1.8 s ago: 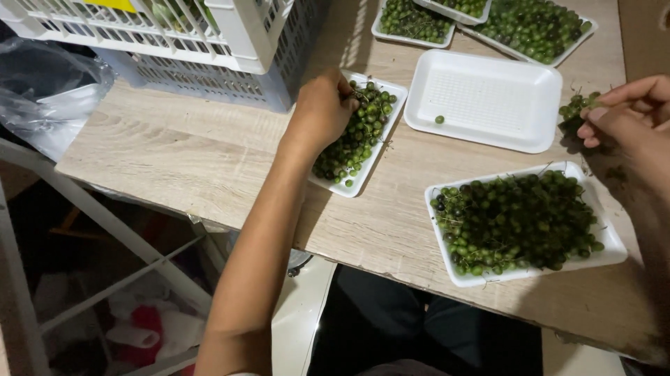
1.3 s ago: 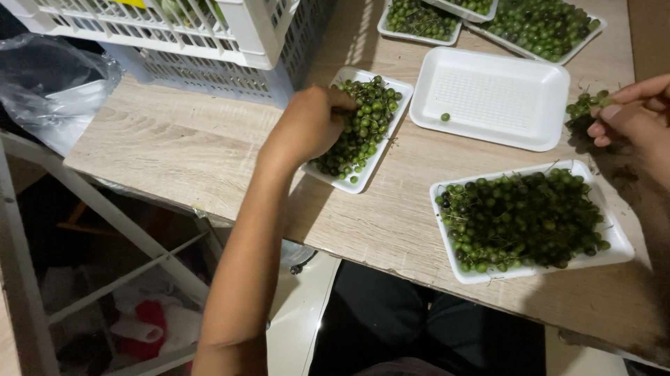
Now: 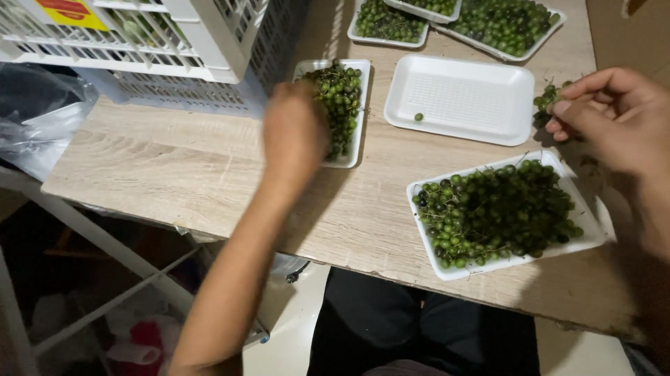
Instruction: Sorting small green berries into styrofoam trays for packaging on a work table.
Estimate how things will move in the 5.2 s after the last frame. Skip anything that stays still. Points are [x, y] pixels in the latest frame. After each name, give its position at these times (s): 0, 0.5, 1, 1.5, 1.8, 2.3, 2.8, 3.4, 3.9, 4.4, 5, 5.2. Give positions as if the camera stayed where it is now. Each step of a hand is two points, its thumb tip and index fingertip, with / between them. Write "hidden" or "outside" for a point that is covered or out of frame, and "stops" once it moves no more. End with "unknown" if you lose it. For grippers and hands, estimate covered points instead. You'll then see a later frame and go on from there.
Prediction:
single round green berry: [419, 117] [439, 117] [463, 116] [397, 82] [356, 60] [365, 55] hidden hidden hidden hidden hidden hidden
left hand: [302, 120]/[315, 104] [411, 128]/[412, 101] [458, 116]/[468, 111] [326, 61]/[307, 60] [350, 56]/[363, 52] [363, 60]/[369, 47] [334, 61]/[335, 64] [323, 61]/[314, 71] [422, 86]/[434, 77] [450, 127]/[462, 129] [465, 162]/[462, 173] [458, 171]/[463, 178]
right hand: [555, 103]/[564, 96] [592, 91]/[603, 85] [576, 99]/[585, 90] [582, 103]/[585, 100] [585, 104]/[582, 111] [587, 106]/[586, 109] [590, 107]/[592, 94] [592, 100]/[599, 94] [597, 87]/[604, 81] [577, 107]/[575, 94] [576, 106]/[577, 100] [582, 103]/[582, 99]

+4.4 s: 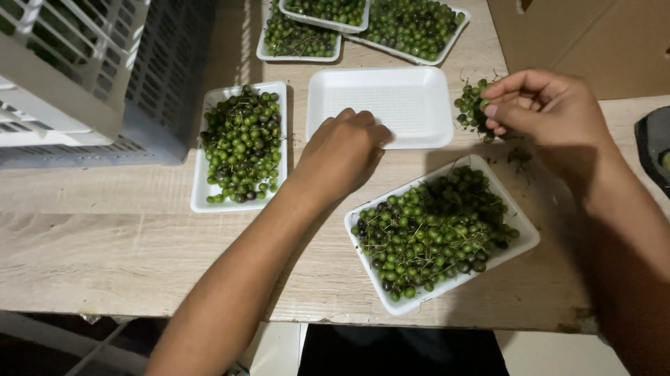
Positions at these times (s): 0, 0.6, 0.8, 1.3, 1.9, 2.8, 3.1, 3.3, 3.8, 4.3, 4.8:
large foam tray of stemmed green berries: [440, 232] [440, 232] [441, 232] [398, 200] stops
small berry with stem: hidden hidden hidden hidden [456, 125] [425, 151] [425, 148] [426, 151] [426, 149] hidden hidden
left hand: [375, 145]/[387, 144] [395, 180]/[395, 191] [391, 190]/[397, 197] [361, 154]/[371, 157] [373, 140]/[361, 151] [421, 159]/[425, 148] [418, 154]/[420, 141] [417, 154]/[419, 146] [422, 154]/[422, 146] [405, 142]/[420, 116] [391, 131]/[406, 113]
right hand: [489, 111]/[485, 98] [488, 111]/[487, 105] [492, 107]/[491, 103] [494, 104]/[492, 98] [464, 130]/[456, 129] [439, 152]/[429, 150] [440, 150]/[429, 146] [440, 150]/[432, 147] [436, 155]/[429, 151] [517, 102]/[514, 96] [604, 86]/[604, 103]

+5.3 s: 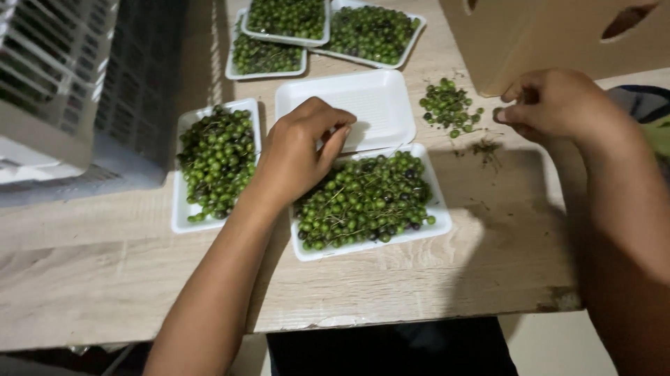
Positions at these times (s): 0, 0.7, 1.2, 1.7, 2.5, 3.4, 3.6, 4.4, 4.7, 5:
small bunch of green berries: hidden hidden [379, 139] [377, 139] [366, 136] [370, 141] [372, 135] [358, 140] [308, 113] [318, 118]
left hand: [345, 129]/[353, 122] [370, 162]/[372, 156] [365, 138]/[371, 132] [372, 154]/[371, 135] [351, 128]/[364, 120] [347, 110]/[382, 137] [347, 107]/[388, 133] [340, 107]/[374, 124] [292, 87]/[319, 93] [304, 89]/[333, 98]
right hand: [501, 118]/[512, 105] [400, 158]/[393, 150] [387, 152]/[383, 139] [381, 127]/[374, 131] [380, 165]/[367, 141] [392, 118]/[382, 118] [394, 143]/[374, 110] [393, 135]/[384, 109] [369, 179]/[356, 171] [365, 189]/[358, 178]

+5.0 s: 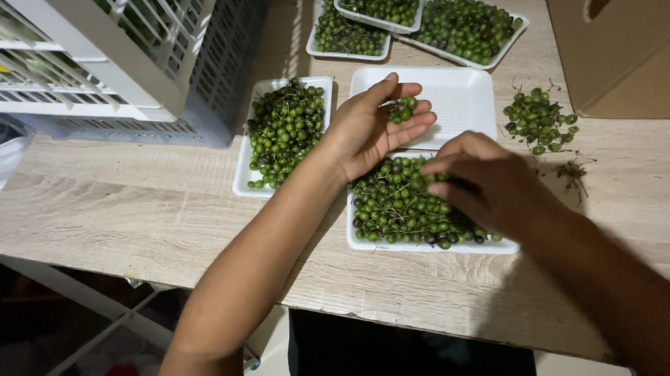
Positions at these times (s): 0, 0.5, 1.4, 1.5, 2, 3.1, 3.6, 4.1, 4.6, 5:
small bunch of green berries: [401, 110] [420, 135] [349, 85] [344, 81] hidden hidden hidden hidden hidden hidden
small sprig of green berries: [430, 178] [456, 144] hidden hidden hidden hidden hidden hidden hidden hidden
left hand: [397, 77]/[420, 91] [425, 106]/[442, 123] [403, 102]/[411, 96] [366, 93]/[368, 96] [278, 130]/[289, 121] [269, 166]/[265, 140] [285, 114]/[290, 101] [290, 109]/[293, 95] [304, 100]/[303, 75] [407, 103]/[390, 109]
right hand: [433, 191]/[425, 179] [468, 159]/[461, 141] [493, 117]/[479, 106] [495, 119]/[481, 106] [517, 105]/[502, 97] [504, 105]/[489, 105] [500, 112]/[480, 110] [500, 113]/[480, 109] [487, 119]/[476, 110] [485, 138]/[468, 130]

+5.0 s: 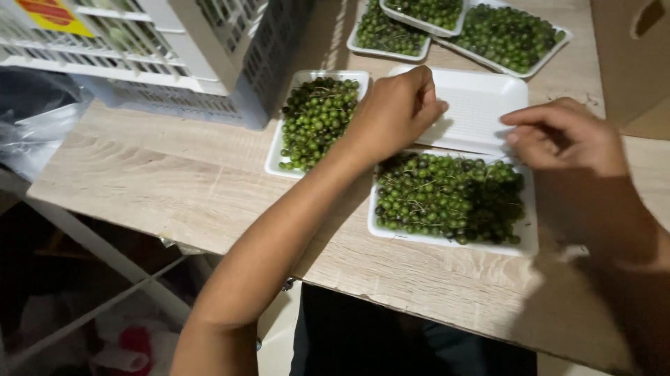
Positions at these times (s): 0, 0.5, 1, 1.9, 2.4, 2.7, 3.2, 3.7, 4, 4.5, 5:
single green berry: hidden hidden hidden [477, 148] [475, 146] [477, 146] [431, 144] [428, 130] [432, 133] [448, 152] [440, 145]
single green berry: hidden hidden hidden hidden hidden hidden hidden hidden hidden [483, 154] [447, 138]
left hand: [440, 103]/[423, 106] [444, 124]/[410, 131] [434, 90]/[442, 112] [442, 91]/[487, 125] [443, 102]/[482, 141] [441, 109]/[478, 146] [436, 102]/[469, 128] [418, 83]/[454, 112] [424, 85]/[460, 113] [443, 99]/[479, 136] [442, 103]/[470, 133]
right hand: [515, 142]/[499, 133] [454, 196]/[439, 167] [445, 201]/[422, 179] [477, 153]/[479, 137] [486, 153]/[479, 140] [478, 152]/[482, 140] [489, 156]/[482, 153] [475, 216]/[468, 214] [479, 217]/[469, 208] [480, 163]/[485, 151] [500, 161]/[490, 160]

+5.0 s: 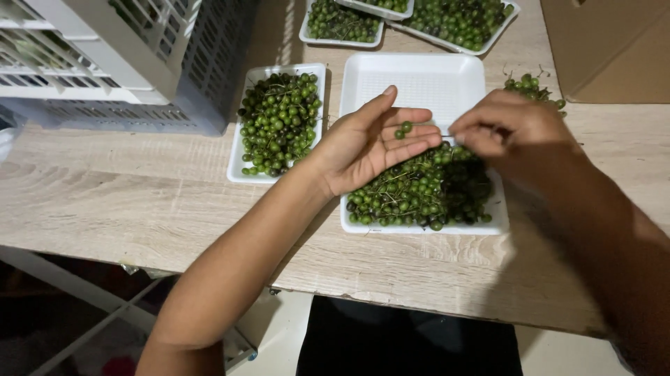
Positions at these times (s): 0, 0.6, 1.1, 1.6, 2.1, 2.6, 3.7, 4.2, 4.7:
single green berry: [400, 134] [397, 134] [404, 142] [389, 125] [391, 126] [393, 128] [392, 129] [393, 130] [396, 134]
single green berry: [406, 126] [405, 128] [414, 141] [398, 121] [400, 123] [402, 127] [401, 127] [404, 128] [406, 132]
single green berry: hidden hidden [447, 136] [407, 120] [409, 122] [412, 127] [410, 127] [413, 128] [416, 133]
left hand: [396, 91]/[429, 118] [395, 92]/[428, 119] [405, 102]/[435, 127] [391, 89]/[419, 107] [393, 90]/[419, 107] [398, 93]/[424, 110] [397, 94]/[421, 110] [399, 94]/[424, 113] [404, 98]/[430, 117]
right hand: [461, 144]/[451, 144] [454, 160]/[450, 165] [453, 147]/[453, 136] [451, 140]/[446, 132] [442, 157]/[441, 154] [457, 129]/[452, 134] [457, 148]/[443, 139] [453, 146]/[449, 139] [466, 123]/[457, 117]

